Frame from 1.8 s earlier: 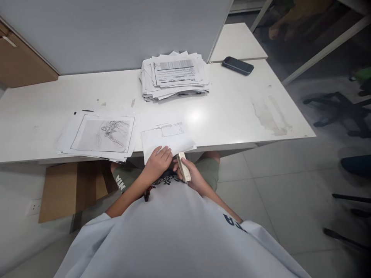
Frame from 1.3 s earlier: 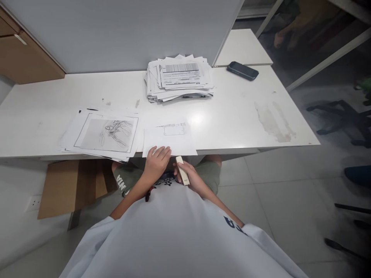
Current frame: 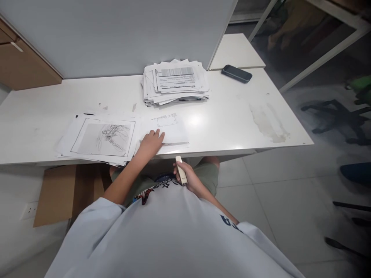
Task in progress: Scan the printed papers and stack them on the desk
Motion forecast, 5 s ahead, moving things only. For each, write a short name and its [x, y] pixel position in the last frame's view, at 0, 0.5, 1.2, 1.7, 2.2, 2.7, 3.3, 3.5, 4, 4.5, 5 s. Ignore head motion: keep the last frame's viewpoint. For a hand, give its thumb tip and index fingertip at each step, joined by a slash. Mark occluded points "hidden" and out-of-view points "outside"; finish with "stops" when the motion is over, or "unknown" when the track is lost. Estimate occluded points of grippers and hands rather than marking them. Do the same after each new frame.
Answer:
cream stapler: [181, 171] [183, 171] [184, 170] [199, 166] [198, 165] [199, 166] [199, 172] [197, 172] [200, 181] [193, 179] [194, 176]
white sheet with small faint box: [165, 130] [165, 129] [162, 127] [166, 158] [166, 155] [167, 154] [167, 155] [169, 154] [170, 151] [176, 147] [177, 147]
left hand: [162, 143]/[164, 134] [160, 140]/[164, 136] [160, 137]/[167, 133] [158, 170]/[169, 167] [161, 170]/[172, 164] [166, 172]/[172, 162] [165, 167]/[176, 156] [170, 167]/[180, 155] [175, 162]/[178, 159] [185, 157]/[188, 147] [188, 158]/[190, 149]
right hand: [177, 161]/[175, 165] [179, 161]/[177, 165] [181, 160]/[179, 164] [194, 160]/[191, 161] [195, 159]/[192, 163] [197, 160]/[194, 162] [195, 164]/[193, 167] [190, 166]/[193, 169] [195, 174]/[192, 175] [189, 170]/[186, 173] [191, 166]/[188, 171]

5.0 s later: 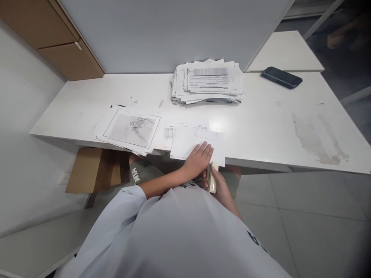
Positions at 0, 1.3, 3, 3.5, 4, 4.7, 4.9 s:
cream stapler: [213, 178] [222, 174] hidden [219, 186] [220, 185] [224, 170] [226, 154]
white sheet with small faint box: [198, 145] [200, 134] [214, 76] stops
sheet with pencil sketch: [134, 127] [134, 127] [131, 127] [141, 120] [191, 130] [202, 131] [204, 131]
left hand: [207, 159]/[212, 150] [195, 140]/[207, 136] [149, 145]/[143, 133] [155, 135]/[157, 133] [214, 146]/[213, 142] [184, 157]/[184, 140] [181, 154]/[187, 146]
right hand: [211, 167]/[207, 171] [224, 165]/[216, 164] unknown

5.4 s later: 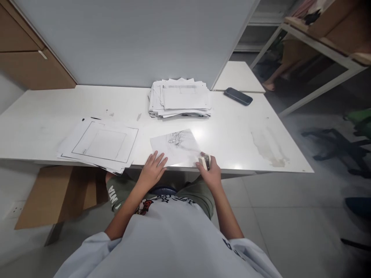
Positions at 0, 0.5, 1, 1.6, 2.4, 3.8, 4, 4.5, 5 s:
cream stapler: [205, 161] [206, 161] [190, 176] [188, 179] [188, 179] [196, 183] [198, 184] [200, 184] [172, 182]
sheet with pencil sketch: [176, 148] [172, 147] [183, 147] [187, 149] [190, 155] [195, 47] [204, 62] [182, 97] [182, 97]
white sheets with faint border: [106, 143] [106, 143] [106, 143] [106, 143] [106, 143] [106, 143] [106, 143] [106, 143] [108, 157]
left hand: [165, 168]/[167, 158] [162, 165]/[174, 157] [174, 162]/[184, 155] [174, 163]/[187, 159] [173, 167]/[188, 164] [176, 60]/[172, 40] [182, 82]/[189, 70] [159, 113]/[159, 101] [146, 175]/[136, 156]
right hand: [197, 162]/[202, 154] [199, 159]/[201, 156] [190, 163]/[183, 164] [187, 167]/[178, 171] [189, 166]/[183, 175] [193, 182]/[194, 183] [194, 182]/[196, 183] [196, 183]/[199, 185] [166, 185]/[170, 175]

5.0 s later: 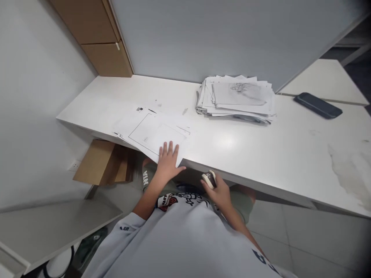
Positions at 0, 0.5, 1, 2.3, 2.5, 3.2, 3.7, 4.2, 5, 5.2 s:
cream stapler: [209, 180] [207, 180] [219, 187] [231, 181] [228, 175] [234, 183] [216, 193] [212, 194] [213, 193] [215, 195]
white sheets with faint border: [167, 137] [191, 152] [202, 162] [201, 173] [202, 168] [209, 165] [231, 163] [226, 166] [229, 164] [232, 165]
left hand: [184, 165]/[177, 144] [191, 170]/[194, 151] [145, 125]/[142, 124] [172, 151]/[172, 148] [176, 153]/[175, 149] [179, 158]/[184, 151] [205, 164]/[204, 157] [206, 171]/[204, 166] [208, 176]/[207, 178] [211, 176]/[208, 180]
right hand: [203, 180]/[208, 172] [199, 180]/[204, 166] [212, 188]/[211, 176] [225, 186]/[221, 182] [221, 178]/[217, 175] [228, 182]/[225, 175] [212, 182]/[208, 184] [210, 183]/[205, 191] [210, 180]/[206, 188] [212, 182]/[210, 190]

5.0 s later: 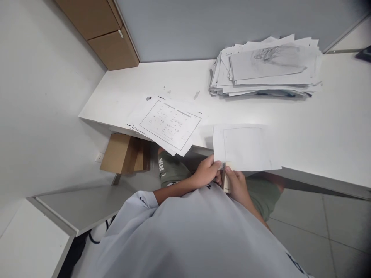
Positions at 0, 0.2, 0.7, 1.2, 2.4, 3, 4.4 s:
cream stapler: [227, 179] [230, 180] [244, 173] [282, 114] [231, 169] [232, 168] [281, 169]
white sheets with faint border: [246, 148] [249, 149] [234, 143] [274, 83] [279, 54] stops
printed form sheets with black border: [170, 124] [170, 124] [170, 124] [170, 124] [171, 123] [192, 135] [238, 135]
left hand: [223, 161]/[221, 164] [225, 162]/[222, 166] [221, 159]/[223, 160] [190, 158]/[196, 154] [196, 148]/[193, 134] [200, 157]/[193, 137] [222, 149]/[221, 156]
right hand: [224, 166]/[220, 174] [226, 167]/[224, 176] [248, 166]/[245, 162] [273, 108]/[300, 91] [227, 161]/[220, 159] [227, 160]/[224, 153] [270, 164]/[260, 158]

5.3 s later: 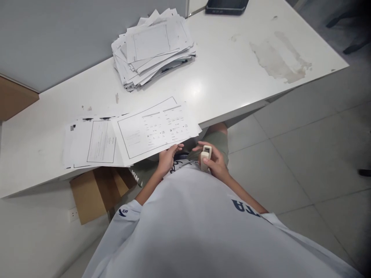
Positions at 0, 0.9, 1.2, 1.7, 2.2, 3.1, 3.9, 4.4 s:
cream stapler: [205, 157] [205, 148] [210, 142] [213, 145] [196, 156] [190, 150] stops
printed form sheets with black border: [157, 130] [162, 123] [166, 125] [167, 122] [165, 122] [163, 123] [163, 124] outside
left hand: [178, 143]/[177, 146] [175, 146]/[174, 152] [173, 147]/[170, 154] [175, 136]/[177, 142] [174, 137]/[175, 137] [179, 144]/[179, 144] [179, 142]/[181, 143] [120, 39]/[129, 40]
right hand: [200, 156]/[198, 143] [200, 146]/[201, 138] [203, 142]/[203, 133] [207, 144]/[207, 133] [192, 146]/[184, 150] [190, 138]/[184, 150] [191, 138]/[186, 150] [194, 140]/[189, 141]

